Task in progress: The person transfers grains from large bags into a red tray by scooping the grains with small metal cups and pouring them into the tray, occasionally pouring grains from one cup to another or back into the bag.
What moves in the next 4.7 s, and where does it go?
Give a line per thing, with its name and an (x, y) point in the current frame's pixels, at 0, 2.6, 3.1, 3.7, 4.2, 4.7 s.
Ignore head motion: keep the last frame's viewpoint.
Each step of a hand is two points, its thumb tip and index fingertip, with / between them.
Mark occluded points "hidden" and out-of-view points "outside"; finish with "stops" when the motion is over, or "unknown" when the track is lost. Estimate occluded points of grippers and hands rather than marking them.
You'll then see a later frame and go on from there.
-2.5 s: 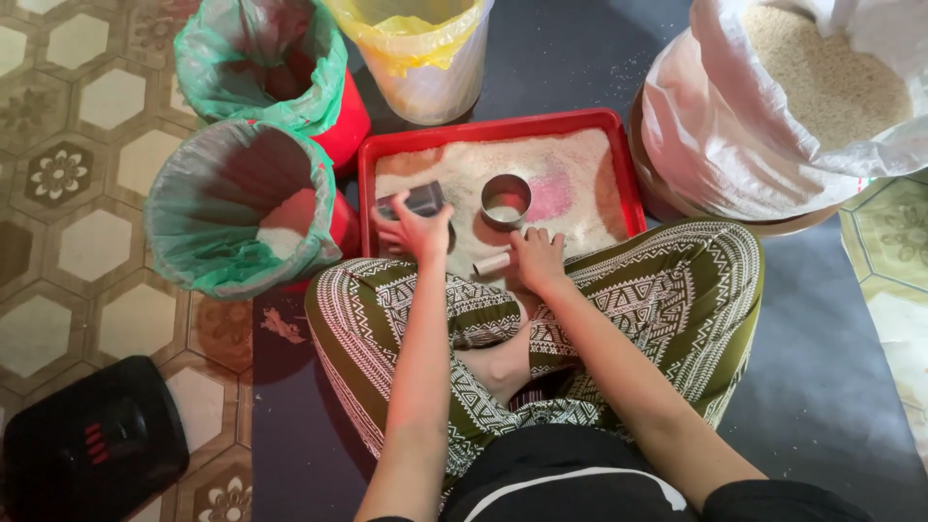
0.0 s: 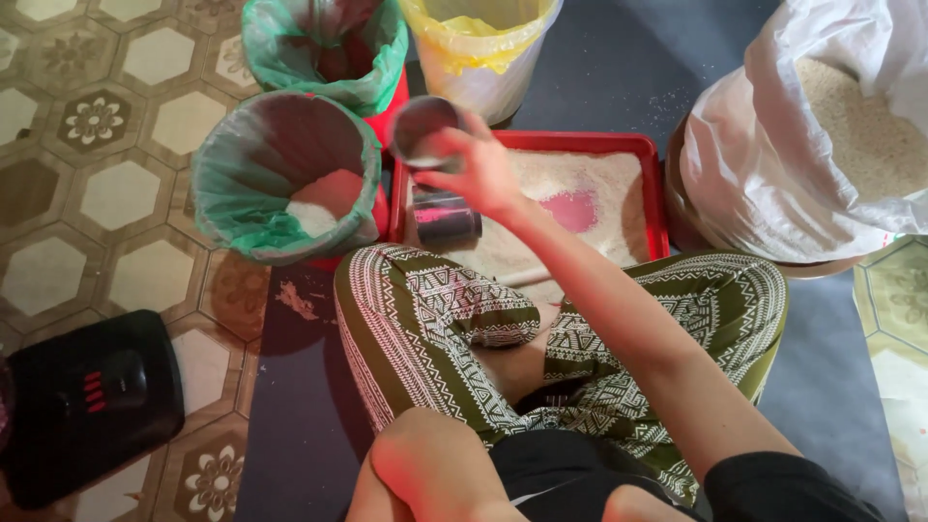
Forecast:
larger steel cup: (445, 218) (445, 218) (445, 218) (445, 218) (439, 192) (453, 198)
smaller steel measuring cup: (429, 135) (553, 177) (555, 212) (556, 195) (512, 198) (578, 210)
right hand: (413, 184)/(432, 154) (558, 210)/(554, 163) (547, 243)/(565, 208) (547, 219)/(561, 207) (519, 216)/(527, 212) (578, 210)/(583, 218)

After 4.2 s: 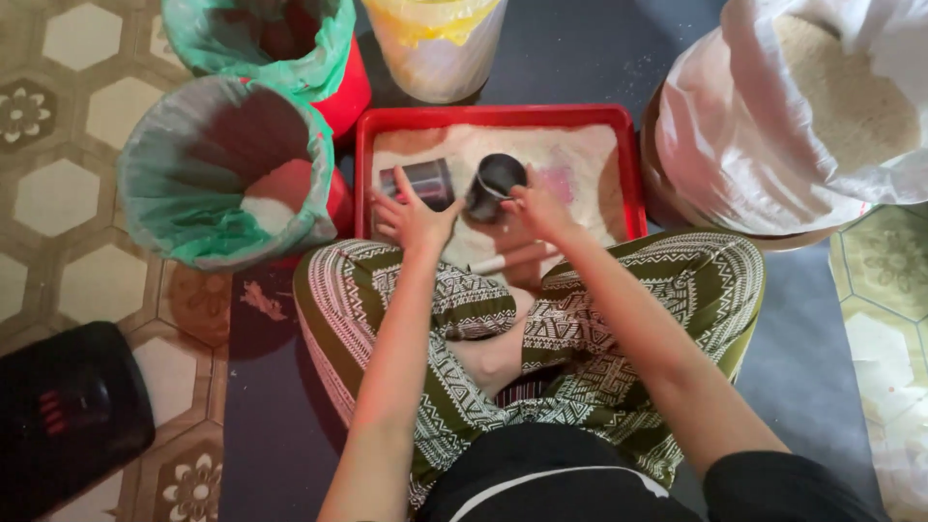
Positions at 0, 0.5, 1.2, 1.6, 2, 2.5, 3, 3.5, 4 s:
larger steel cup: (416, 186) (432, 191) (454, 185) (445, 175) (457, 164) (468, 163) (412, 195) (414, 193) (417, 211)
smaller steel measuring cup: (494, 187) (563, 195) (558, 174) (501, 199) (502, 198) (502, 198) (502, 198) (502, 198) (512, 197)
short white leveling tube: (512, 258) (512, 258) (512, 258) (512, 258) (506, 265) (504, 263) (501, 166) (509, 211) (497, 265)
left hand: (464, 200)/(394, 168) (468, 216)/(424, 161) (453, 182)/(399, 177) (461, 190)/(395, 164) (487, 203)/(453, 160) (495, 202)/(462, 162) (457, 207)/(404, 179) (451, 189)/(402, 172) (484, 217)/(474, 175)
right hand: (502, 204)/(510, 200) (563, 195)/(569, 202) (544, 188)/(548, 187) (504, 230)/(504, 221) (502, 264)/(503, 256) (509, 264)/(497, 250) (491, 181)/(487, 158) (506, 217)/(500, 202) (507, 224)/(510, 219)

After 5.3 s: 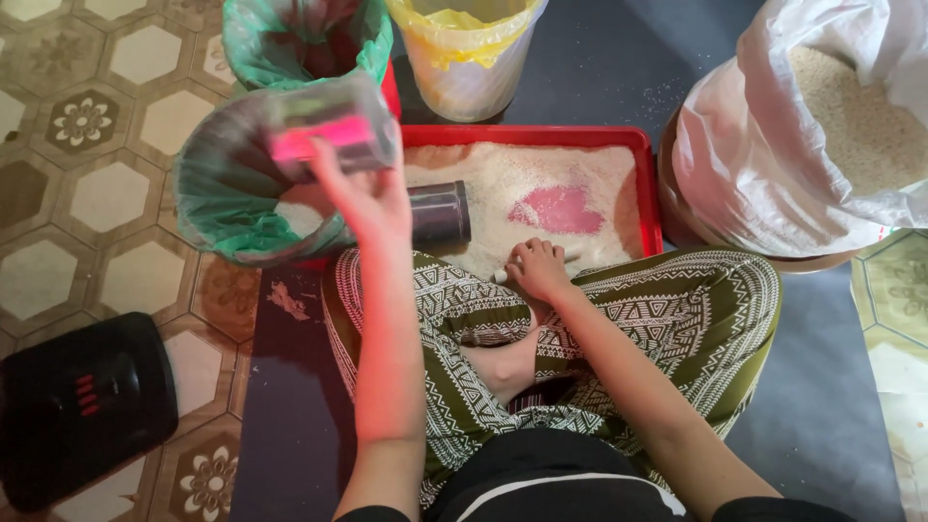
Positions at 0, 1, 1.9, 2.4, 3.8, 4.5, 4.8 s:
larger steel cup: (436, 213) (436, 213) (434, 203) (440, 195) (449, 187) (465, 168) (490, 170)
smaller steel measuring cup: (331, 130) (488, 186) (495, 179) (605, 176) (553, 188) (513, 207) (513, 207)
left hand: (306, 134)/(326, 127) (520, 208)/(467, 171) (474, 215)/(415, 188) (478, 215)/(429, 183) (452, 188)/(404, 203) (501, 201)/(444, 164) (514, 210)/(482, 171)
right hand: (507, 266)/(515, 257) (529, 219)/(544, 207) (496, 206)/(496, 206) (596, 188)/(600, 191) (542, 218)/(538, 207) (524, 271)/(530, 258) (530, 266)/(529, 258)

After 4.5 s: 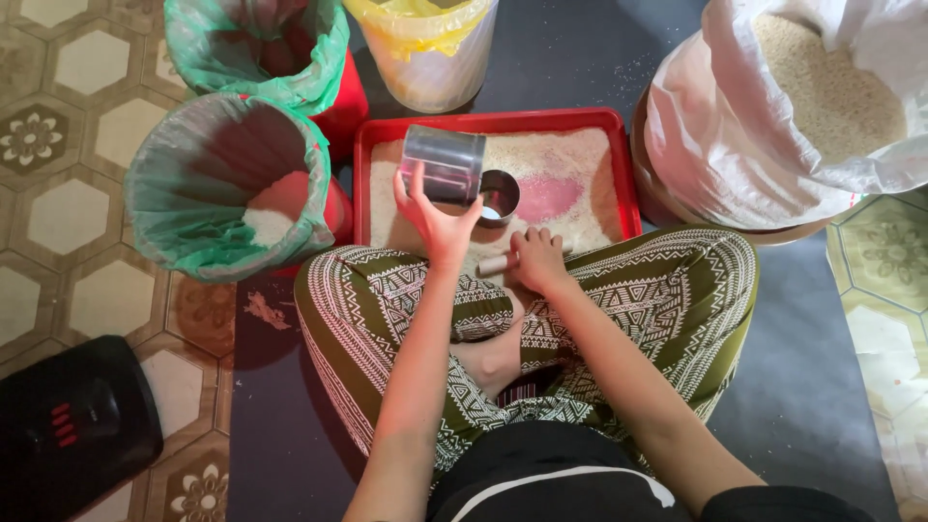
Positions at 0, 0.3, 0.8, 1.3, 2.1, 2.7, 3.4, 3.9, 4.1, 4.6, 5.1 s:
larger steel cup: (442, 164) (468, 164) (420, 168) (413, 199) (415, 207) stops
smaller steel measuring cup: (494, 197) (494, 197) (494, 197) (494, 197) (506, 208) (492, 192) (278, 252) (177, 268) (184, 255) (178, 202) (187, 182)
short white leveling tube: (513, 261) (512, 262) (518, 252) (500, 173) (501, 260) (501, 260) (503, 254) stops
left hand: (482, 195)/(420, 161) (496, 203)/(460, 165) (463, 184)/(383, 172) (451, 215)/(406, 187) (485, 209)/(483, 188) (519, 227)/(469, 166) (340, 259)/(241, 248) (233, 282)/(121, 247) (234, 287)/(133, 227) (165, 238)/(144, 156) (192, 232)/(156, 122)
right hand: (511, 263)/(516, 250) (516, 257)/(514, 250) (524, 249)/(517, 241) (500, 176)/(492, 163) (509, 238)/(510, 225) (497, 221)/(523, 194) (496, 250)/(503, 242) stops

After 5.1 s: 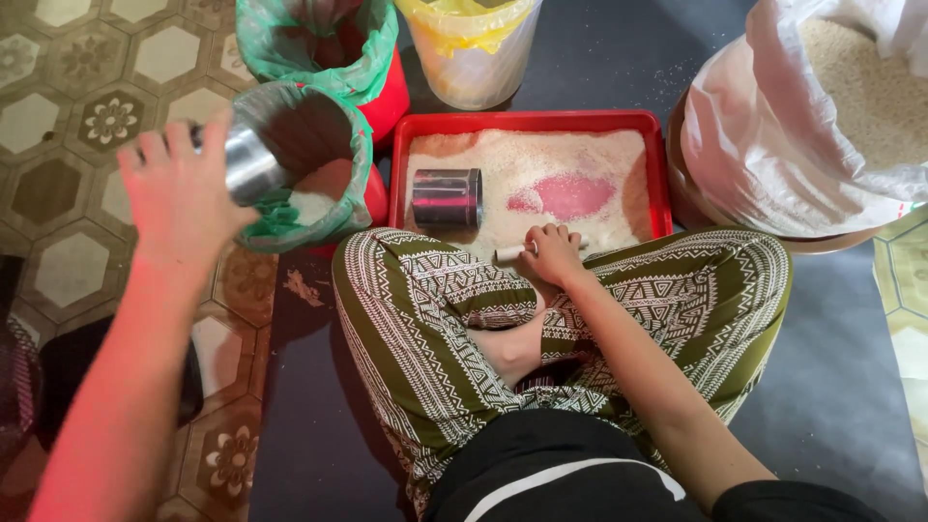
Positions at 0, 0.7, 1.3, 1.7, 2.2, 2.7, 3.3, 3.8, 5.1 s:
larger steel cup: (447, 199) (447, 199) (452, 190) (453, 189) (448, 184) (455, 194) (504, 195) (464, 195) (469, 169)
smaller steel measuring cup: (241, 162) (531, 202) (490, 136) (552, 150) (594, 169) (581, 207) (566, 214) (543, 196) (526, 199)
short white leveling tube: (529, 251) (534, 255) (539, 259) (539, 259) (539, 259) (539, 259) (539, 259) (539, 259) (550, 240)
left hand: (241, 212)/(217, 108) (534, 240)/(537, 164) (492, 213)/(439, 179) (494, 210)/(442, 180) (484, 210)/(438, 165) (490, 216)/(446, 174) (532, 213)/(480, 177) (461, 197)/(425, 216) (500, 193)/(445, 165)
right hand: (522, 252)/(529, 245) (533, 227)/(542, 239) (497, 157)/(499, 159) (559, 172)/(562, 175) (597, 182)/(597, 184) (592, 212)/(590, 220) (577, 217)/(576, 218) (550, 229)/(541, 222) (556, 252)/(560, 235)

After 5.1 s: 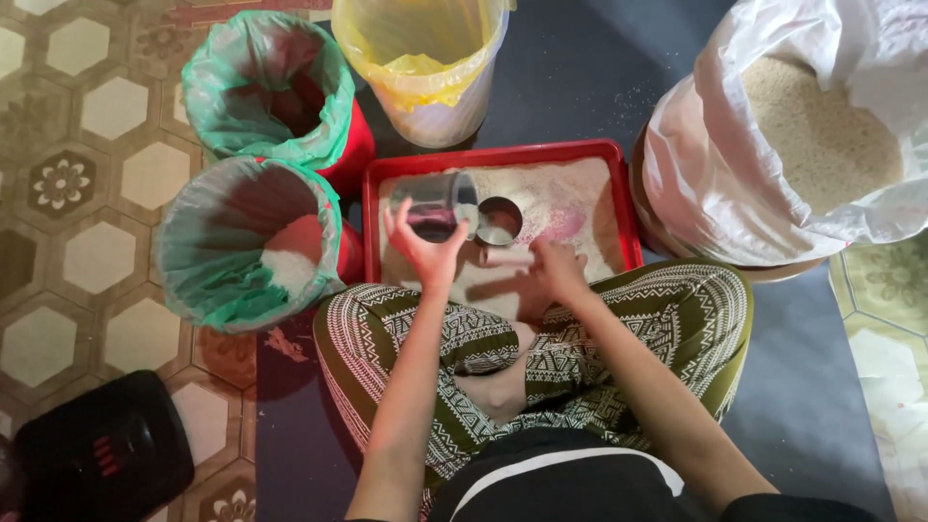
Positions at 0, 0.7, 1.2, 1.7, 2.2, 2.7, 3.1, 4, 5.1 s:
larger steel cup: (434, 204) (408, 235) (411, 239) (411, 239) (411, 239) (411, 239) (411, 239) (411, 239) (416, 229)
smaller steel measuring cup: (497, 222) (497, 222) (500, 221) (491, 221) (414, 218) (246, 236) (215, 211) (465, 231) (557, 183)
short white leveling tube: (522, 258) (502, 225) (503, 278) (503, 275) (503, 271) (504, 270) (502, 271) (507, 262) (507, 262)
left hand: (468, 221)/(409, 199) (451, 230)/(406, 221) (492, 258)/(484, 213) (510, 249)/(467, 190) (431, 218)/(384, 213) (181, 240)/(245, 212) (156, 232)/(200, 198) (497, 229)/(439, 202) (431, 214)/(383, 204)
right hand: (529, 268)/(531, 251) (512, 225)/(503, 217) (509, 245)/(511, 237) (500, 245)/(510, 221) (510, 282)/(513, 260) (503, 279)/(509, 261) (507, 280)/(509, 259) (531, 239)/(541, 206) (561, 198)/(561, 195)

